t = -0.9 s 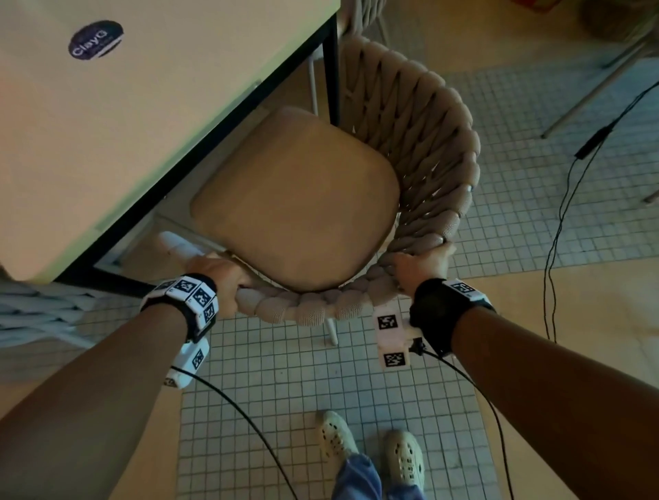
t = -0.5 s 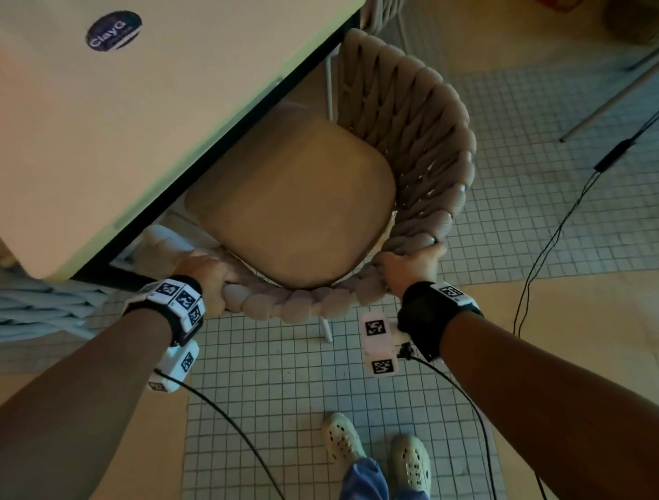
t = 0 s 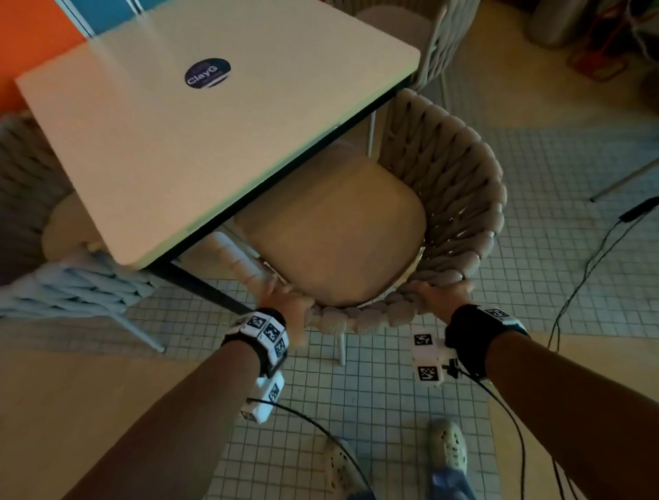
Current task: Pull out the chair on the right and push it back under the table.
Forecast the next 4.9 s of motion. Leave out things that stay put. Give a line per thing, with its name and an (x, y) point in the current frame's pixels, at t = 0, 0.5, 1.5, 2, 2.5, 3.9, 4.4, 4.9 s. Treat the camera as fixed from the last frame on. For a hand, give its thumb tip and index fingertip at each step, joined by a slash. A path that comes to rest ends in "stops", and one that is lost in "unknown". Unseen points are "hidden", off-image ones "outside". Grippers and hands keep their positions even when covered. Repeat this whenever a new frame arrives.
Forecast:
beige woven-back chair: (355, 227) (359, 232) (357, 230) (356, 230) (373, 215) stops
beige woven-back chair: (417, 26) (417, 26) (417, 26) (417, 26) (417, 26) (417, 26) (417, 26) (421, 5)
left hand: (300, 338)/(307, 320) (419, 333)/(394, 305) (429, 306)/(417, 294) (427, 314)/(415, 294) unknown
right hand: (406, 286)/(429, 284) (500, 258)/(459, 224) (486, 235)/(455, 235) (484, 235)/(457, 229) unknown

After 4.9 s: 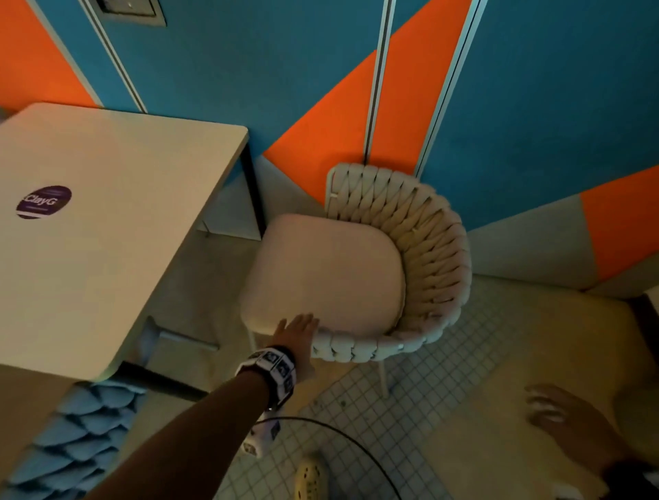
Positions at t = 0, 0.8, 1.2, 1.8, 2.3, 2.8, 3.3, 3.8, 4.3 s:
beige woven-back chair: (357, 273) (364, 263) (355, 264) (303, 257) (292, 255) stops

